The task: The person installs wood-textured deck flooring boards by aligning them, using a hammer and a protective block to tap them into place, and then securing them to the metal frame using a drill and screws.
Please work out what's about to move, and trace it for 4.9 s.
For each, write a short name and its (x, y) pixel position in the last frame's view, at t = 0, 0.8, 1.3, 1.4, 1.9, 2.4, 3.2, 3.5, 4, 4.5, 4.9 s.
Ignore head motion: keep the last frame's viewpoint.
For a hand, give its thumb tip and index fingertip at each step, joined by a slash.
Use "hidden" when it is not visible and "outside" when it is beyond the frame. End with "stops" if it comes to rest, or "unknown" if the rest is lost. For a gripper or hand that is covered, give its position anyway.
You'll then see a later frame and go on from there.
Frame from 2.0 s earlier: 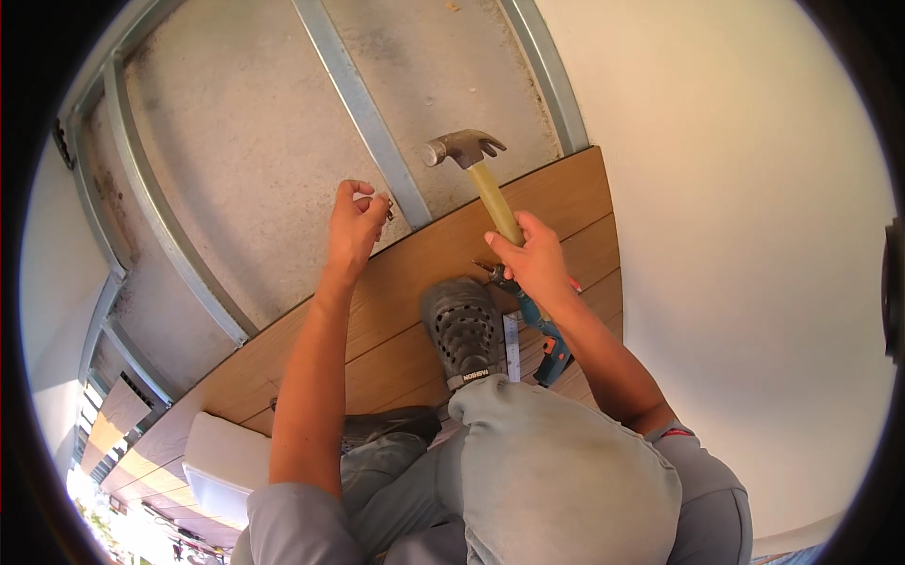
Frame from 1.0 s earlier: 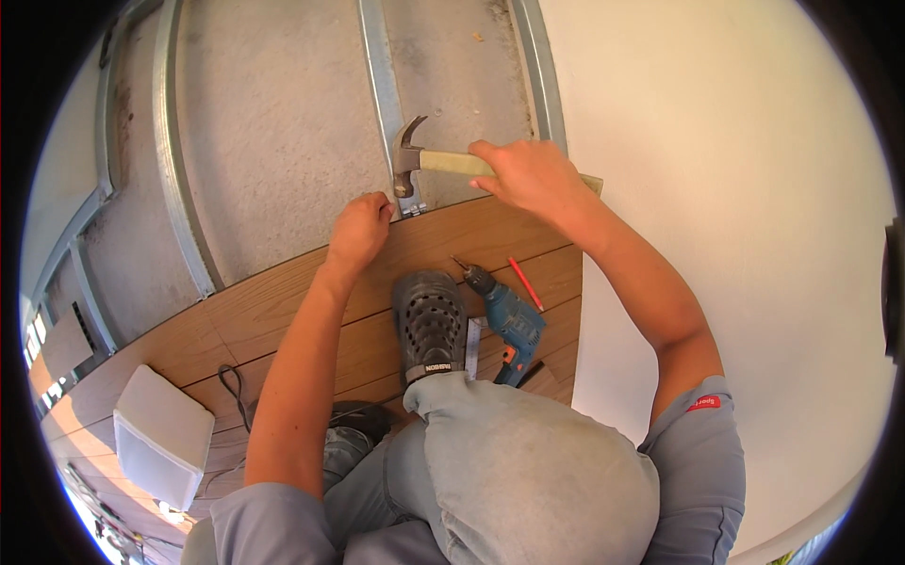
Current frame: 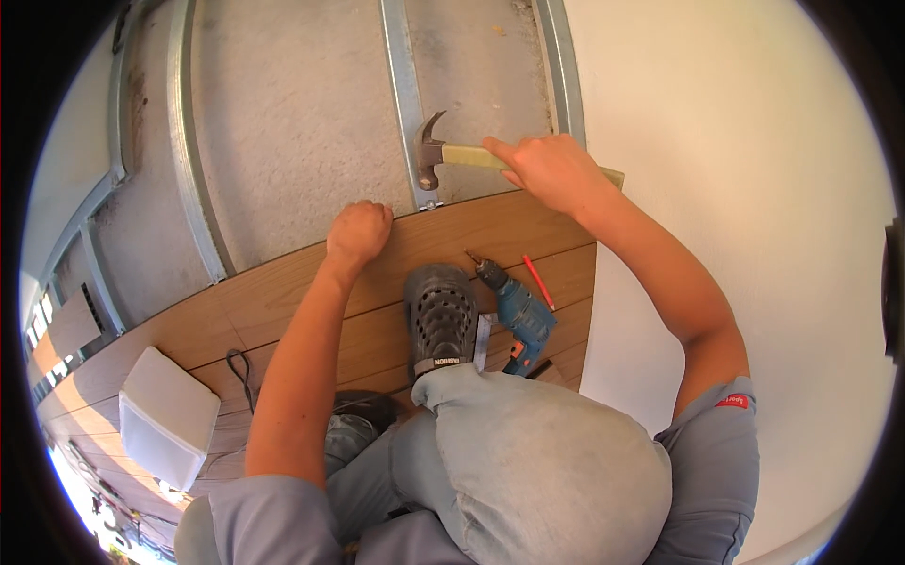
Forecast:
claw hammer with yellow handle: (478, 157) (566, 253) (570, 242) stops
blue corded drill: (523, 314) (523, 314) (523, 314) (531, 311) (543, 276) (524, 251) (498, 257) (477, 243) (419, 201) (407, 149) (404, 140)
small screw: hidden hidden hidden hidden (404, 194) (403, 199) (439, 208) (442, 211) (419, 198) (414, 184) (412, 180)
left hand: (385, 207)/(374, 221) (352, 191)/(361, 186) (355, 175)/(355, 178) (361, 173)/(360, 182) (393, 185)/(402, 194) (396, 182)/(399, 203) (430, 205)/(447, 215) (442, 214)/(455, 227) (546, 257)/(536, 200) (543, 243)/(522, 195) (542, 254)/(519, 199)
right hand: (510, 171)/(497, 150) (554, 275)/(561, 286) (548, 327)/(542, 330) (531, 331)/(520, 331) (545, 320)/(540, 301) (540, 297)/(547, 270) (554, 323)/(568, 253) (548, 308)/(552, 237) (536, 300)/(545, 220) (542, 306)/(534, 213) (538, 310)/(523, 215)

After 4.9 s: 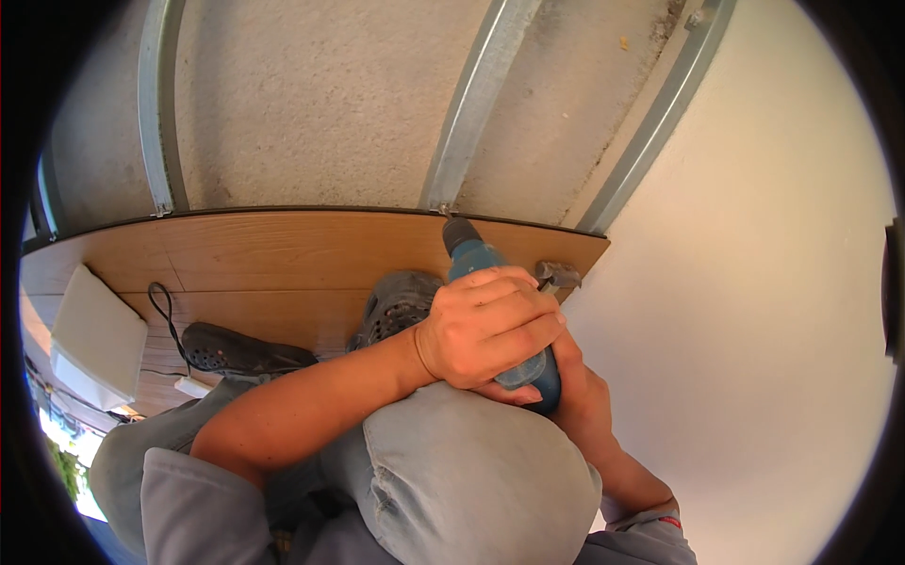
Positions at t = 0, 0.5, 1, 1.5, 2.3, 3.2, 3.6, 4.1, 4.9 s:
blue corded drill: (503, 314) (500, 314) (503, 310) (492, 308) (352, 284) (194, 360) (195, 354) (188, 352) (188, 352)
small screw: (445, 210) (444, 212) (435, 215) (423, 227) hidden hidden hidden hidden hidden
left hand: (544, 392)/(555, 320) (540, 389)/(550, 319) (535, 388)/(547, 316) (519, 381)/(534, 316) (420, 219)/(347, 215) (167, 358)/(182, 353) (172, 352)/(180, 343) (99, 327)/(94, 322) (104, 322)/(101, 318)
right hand: (505, 394)/(544, 318) (500, 395)/(541, 314) (498, 387)/(548, 303) (504, 371)/(538, 300) (438, 381)/(404, 286) (409, 255)/(404, 236) (412, 257)/(409, 240) (409, 243)/(405, 228) (495, 256)/(490, 243)

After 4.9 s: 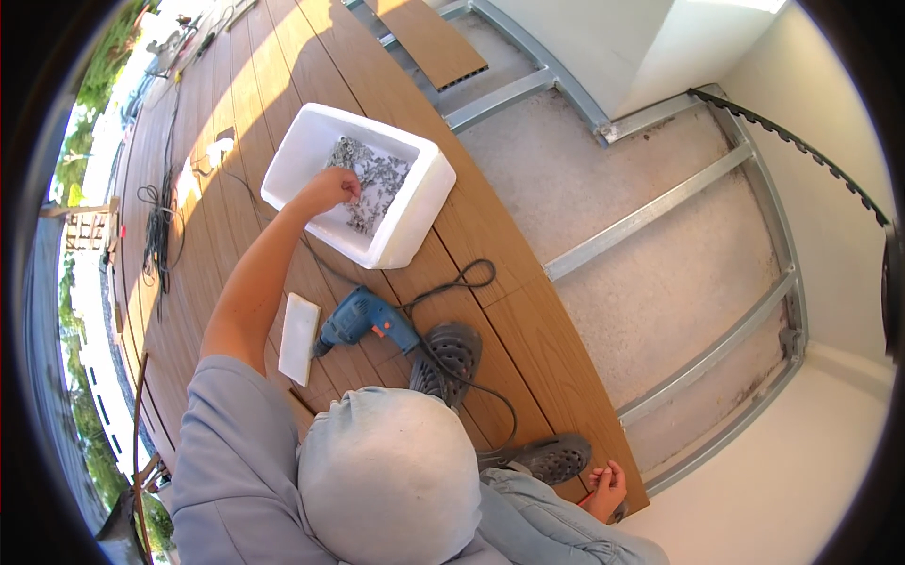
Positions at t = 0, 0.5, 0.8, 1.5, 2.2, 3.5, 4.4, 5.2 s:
claw hammer with yellow handle: (619, 511) (611, 526) (623, 518) (630, 514) (633, 515) (691, 508) (691, 506) (590, 525)
small metal deck clip: hidden hidden (639, 328) (651, 482) (647, 487) stops
left hand: (352, 200)/(353, 196) (388, 142)/(396, 131) (615, 301)/(628, 310) (646, 476)/(651, 476) (644, 478)/(648, 480) (589, 411)/(584, 387) (590, 411)/(583, 386) (616, 302)/(622, 284)
right hand: (608, 469)/(607, 462) (579, 520)/(581, 531) (580, 504)/(583, 514) (580, 497)/(590, 505) (583, 498)/(592, 506) (670, 509)/(673, 498) (668, 509)/(668, 507) (558, 519)/(551, 526)

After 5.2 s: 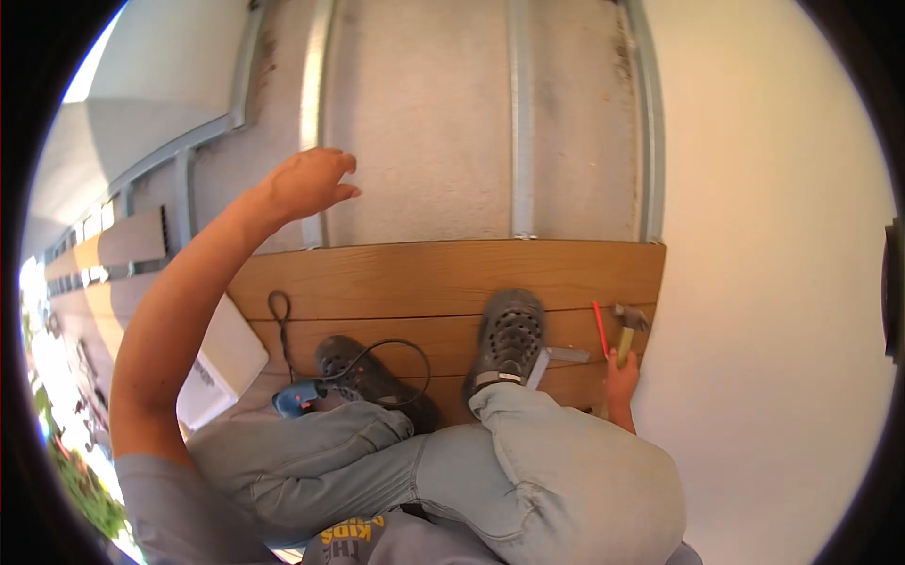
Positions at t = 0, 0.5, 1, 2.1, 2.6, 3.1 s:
blue corded drill: (297, 398) (297, 398) (311, 396) (391, 256) (460, 265) (446, 271)
left hand: (351, 196)/(344, 178) (163, 373)/(165, 374) (322, 417)/(299, 408) (204, 357)/(199, 354) (242, 354)/(237, 349) (221, 360)/(218, 356)
right hand: (612, 349)/(616, 358) (582, 281)/(588, 282) (536, 240)/(538, 226) (423, 343)/(422, 305) (496, 340)/(491, 313) (489, 350)/(476, 317)

